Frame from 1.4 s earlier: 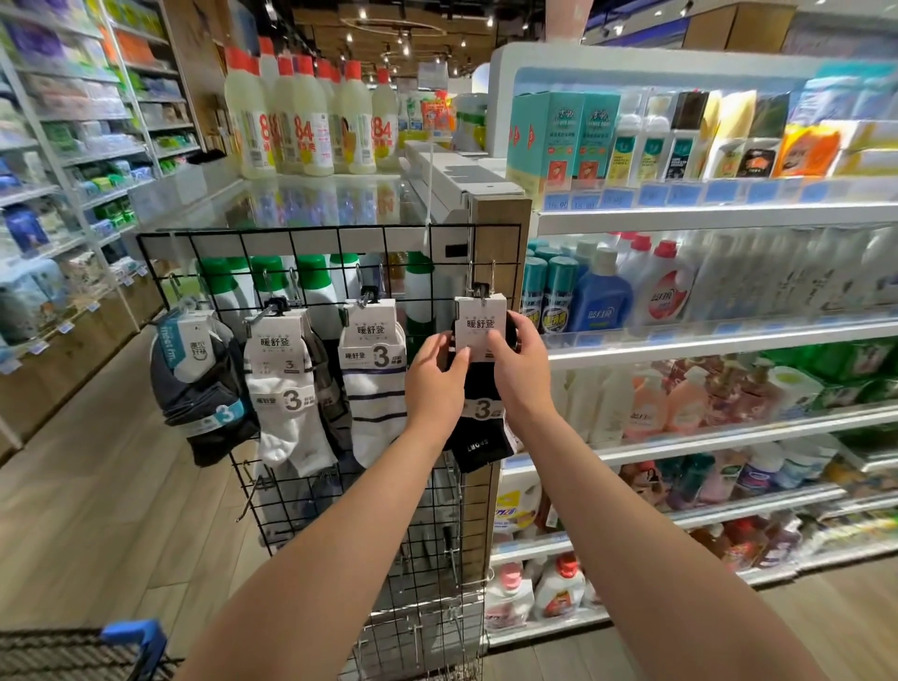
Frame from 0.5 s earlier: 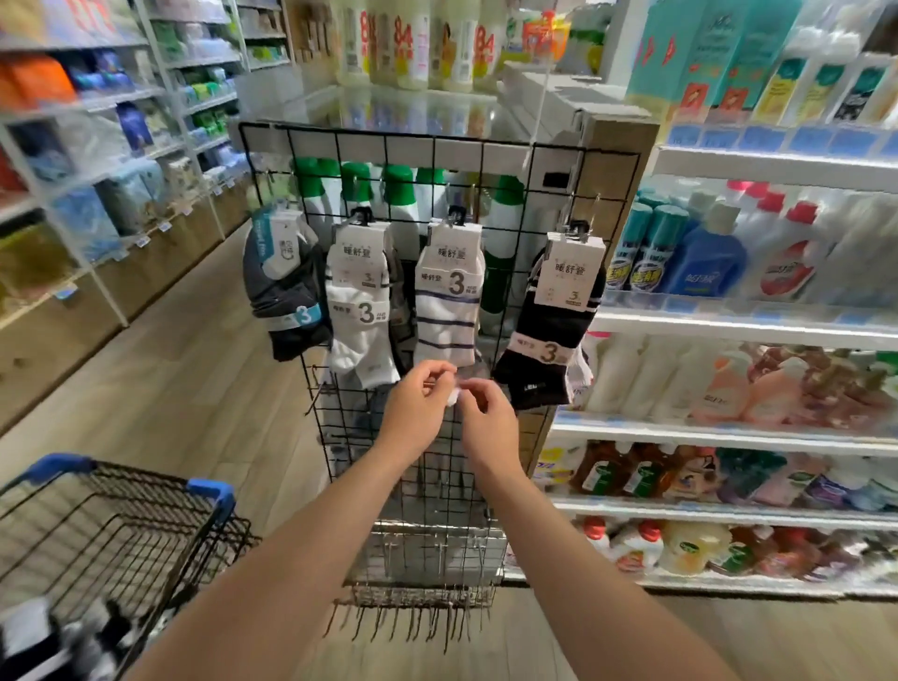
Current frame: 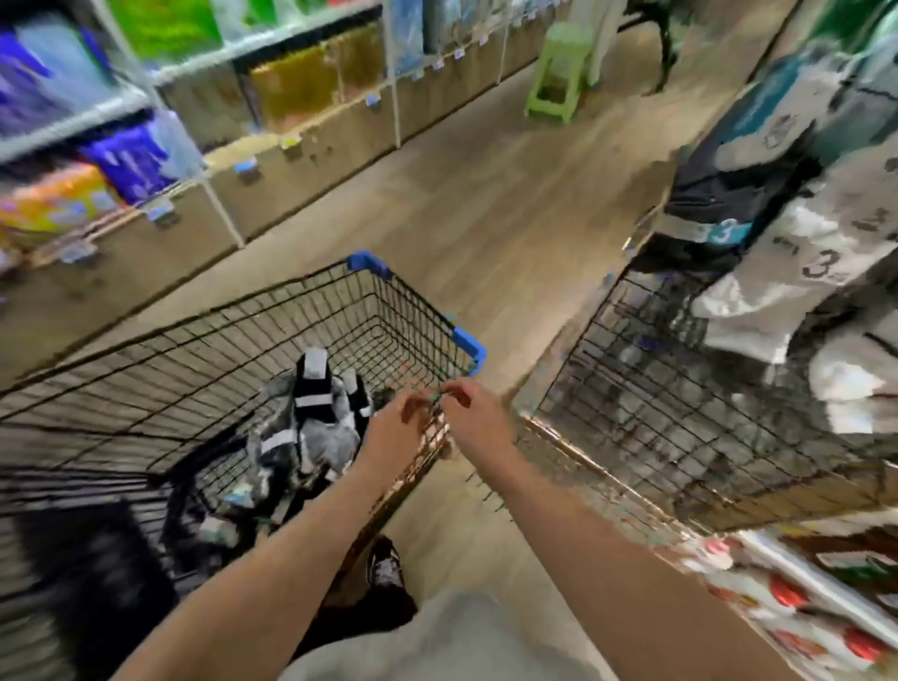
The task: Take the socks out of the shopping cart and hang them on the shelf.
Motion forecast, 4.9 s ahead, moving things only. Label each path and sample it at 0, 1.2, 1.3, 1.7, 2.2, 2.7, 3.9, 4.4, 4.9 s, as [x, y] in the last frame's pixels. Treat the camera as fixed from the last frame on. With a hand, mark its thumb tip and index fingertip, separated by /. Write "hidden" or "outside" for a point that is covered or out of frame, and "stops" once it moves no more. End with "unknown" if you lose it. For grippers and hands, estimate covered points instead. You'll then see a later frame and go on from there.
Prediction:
gray and black sock pack with teal label: [314, 390] [302, 371] [303, 373] [299, 380] [275, 423] [250, 447] [258, 444] [229, 452] [246, 447]
dark gray sock pack with white label: [276, 435] [276, 435] [276, 435] [276, 435] [276, 435] [281, 421] [310, 414] stops
left hand: [420, 421]/[427, 408] [307, 392]/[302, 386] [306, 395]/[299, 388] [313, 390]/[314, 392] [283, 429]/[289, 434] [251, 448]/[250, 447] [260, 449]/[265, 447] [227, 455]/[230, 455] [248, 452]/[253, 453]
right hand: [444, 400]/[438, 397] [306, 389]/[315, 378] [310, 388]/[317, 377] [318, 386]/[320, 388] [299, 424]/[299, 420] [260, 431]/[270, 424] [315, 410]/[325, 397] [260, 440]/[263, 429] [289, 433]/[285, 417]

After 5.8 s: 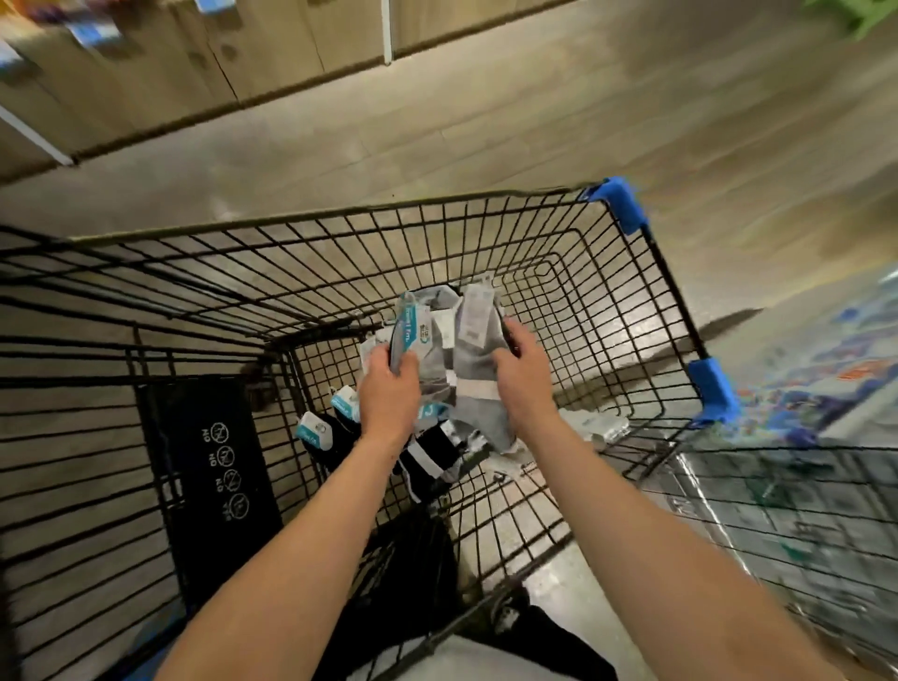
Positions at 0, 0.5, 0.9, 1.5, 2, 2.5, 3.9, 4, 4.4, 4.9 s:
gray and black sock pack with teal label: [421, 358] [607, 364] [820, 523] [866, 514] [857, 493] [857, 480] [887, 465] [887, 464] [868, 471] [868, 471]
charcoal and gray sock pack with teal label: [480, 365] [715, 457] outside outside outside hidden hidden hidden hidden hidden
left hand: [409, 347]/[411, 350] [665, 419]/[669, 404] outside outside outside outside outside outside outside [580, 473]/[593, 469]
right hand: [493, 354]/[480, 322] [717, 435]/[751, 408] outside outside outside outside outside outside outside [653, 482]/[650, 471]

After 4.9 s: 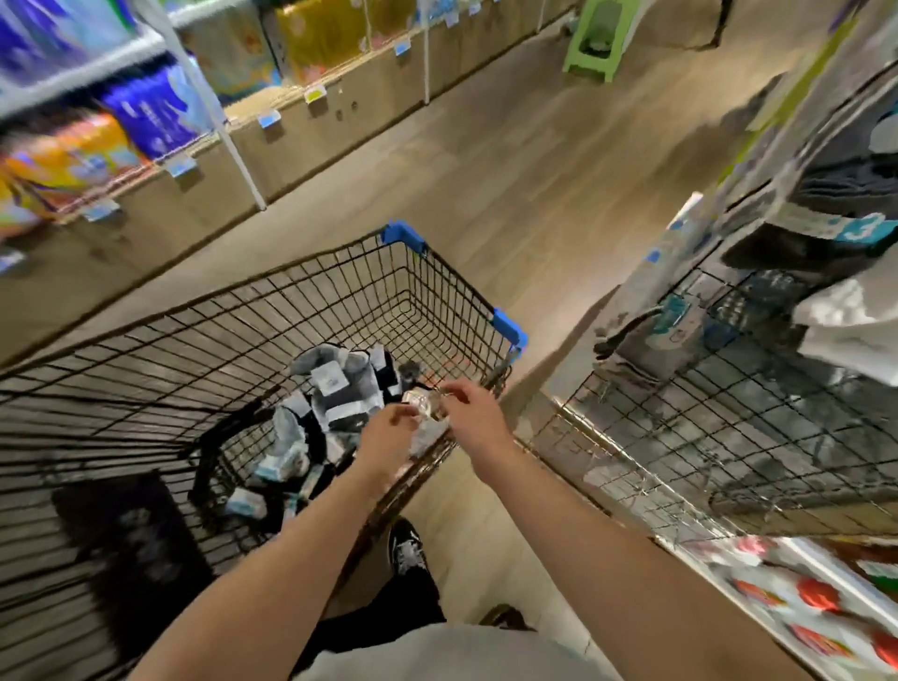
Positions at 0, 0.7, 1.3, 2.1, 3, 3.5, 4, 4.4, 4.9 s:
dark gray sock pack with white label: [340, 397] [340, 397] [360, 410] [380, 386] [391, 390] [391, 390] [391, 390] [391, 390] hidden
light gray sock pack with teal label: hidden hidden [320, 394] [331, 399] [299, 432] [289, 463] [287, 462] [264, 442] [275, 392]
black and gray sock pack with teal label: hidden [283, 432] [283, 432] [283, 432] [283, 432] [283, 432] [291, 425] [264, 421] [305, 377]
left hand: [408, 419]/[421, 415] [328, 403]/[337, 395] [342, 414]/[342, 410] [339, 401]/[339, 394] [276, 429]/[278, 432] [265, 459]/[265, 460] [264, 456]/[266, 457] [251, 427]/[256, 427] [258, 367]/[269, 369]
right hand: [445, 399]/[436, 391] [352, 382]/[347, 377] [355, 408]/[364, 402] [386, 390]/[382, 361] [309, 411]/[305, 413] [282, 449]/[289, 440] [293, 430]/[290, 427] [269, 426]/[266, 411] [296, 341]/[305, 337]

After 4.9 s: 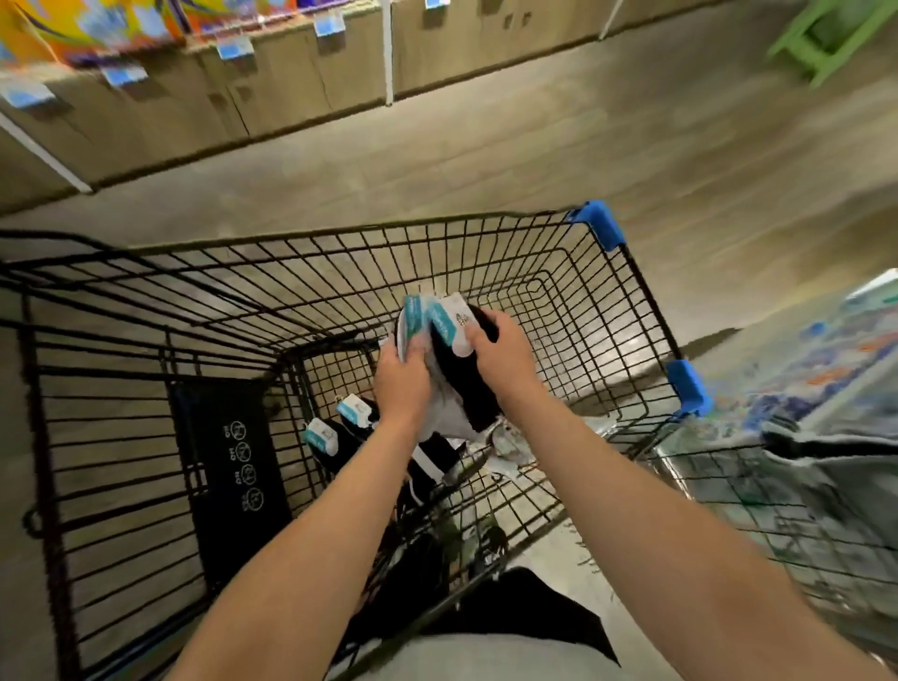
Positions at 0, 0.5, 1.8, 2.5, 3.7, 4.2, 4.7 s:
light gray sock pack with teal label: [425, 365] [635, 386] [881, 590] [853, 591] outside outside [877, 570]
black and gray sock pack with teal label: [464, 362] [714, 433] outside outside hidden hidden hidden
left hand: [420, 333]/[423, 336] [666, 369]/[650, 373] outside outside outside outside [735, 523]/[738, 518]
right hand: [470, 319]/[473, 314] [775, 401]/[768, 384] outside outside outside outside [795, 558]/[780, 542]

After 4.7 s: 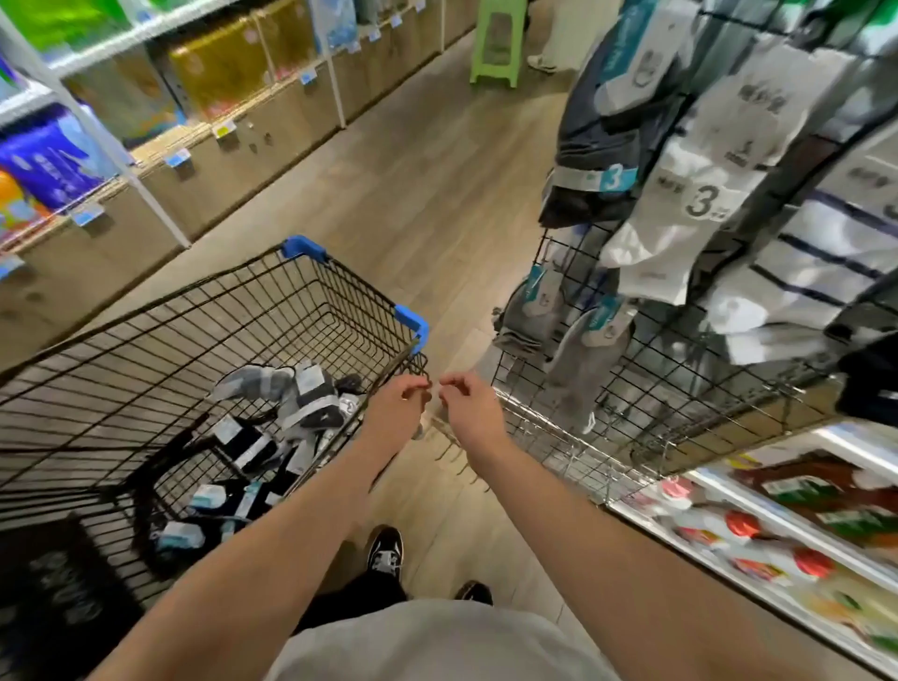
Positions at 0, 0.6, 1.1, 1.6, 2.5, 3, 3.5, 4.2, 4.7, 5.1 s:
black and gray sock pack with teal label: [257, 382] [257, 382] [257, 382] [257, 382] [224, 416] [234, 426] [250, 435] [228, 431] [206, 421] [222, 381]
black and light gray sock pack with teal label: hidden [290, 405] [290, 405] [290, 405] [290, 405] [290, 405] [289, 407] [242, 428] [244, 422] [260, 393]
left hand: [421, 389]/[431, 386] [260, 419]/[269, 415] [292, 410]/[296, 403] [273, 414]/[281, 413] [227, 408]/[235, 425] [220, 434]/[222, 435] [231, 422]/[237, 426] [219, 429]/[222, 428] [191, 404]/[202, 405] [214, 370]/[222, 371]
right hand: [452, 386]/[441, 382] [280, 390]/[272, 383] [307, 407]/[326, 385] [308, 396]/[310, 378] [238, 431]/[232, 415] [234, 419]/[236, 400] [274, 412]/[298, 394] [229, 433]/[228, 417] [195, 409]/[234, 383] [243, 349]/[246, 362]

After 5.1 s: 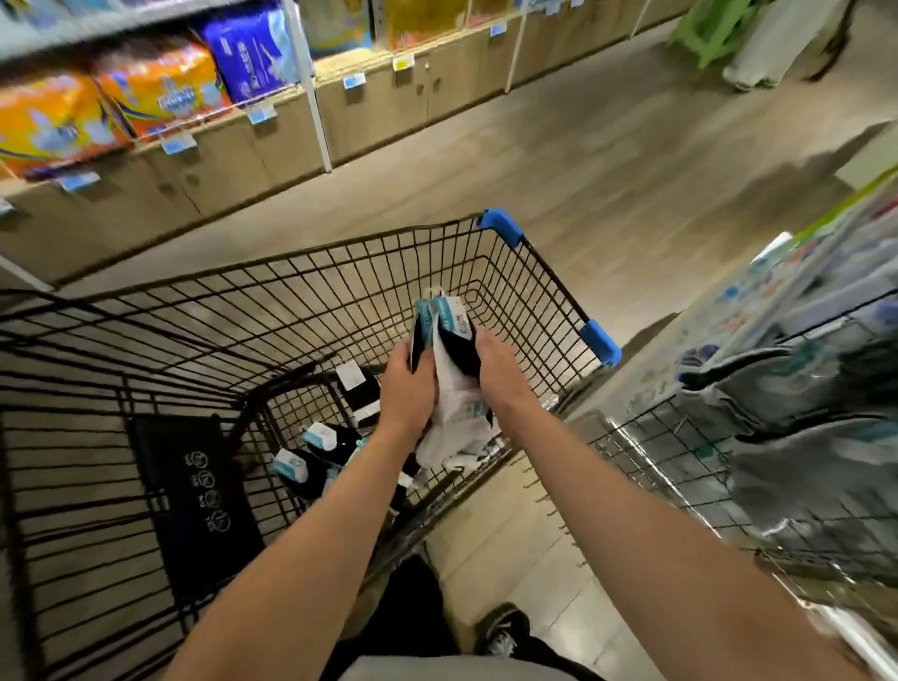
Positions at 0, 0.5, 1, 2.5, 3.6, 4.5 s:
black and gray sock pack with teal label: [422, 351] [674, 456] [892, 591] outside outside [829, 499]
black and light gray sock pack with teal label: [456, 376] [732, 482] outside outside hidden hidden
left hand: [432, 342]/[432, 343] [670, 435]/[660, 438] [860, 559]/[835, 552] outside outside/[870, 503] [448, 389]/[456, 388]
right hand: [469, 331]/[455, 341] [738, 460]/[753, 447] outside outside outside [484, 362]/[474, 358]

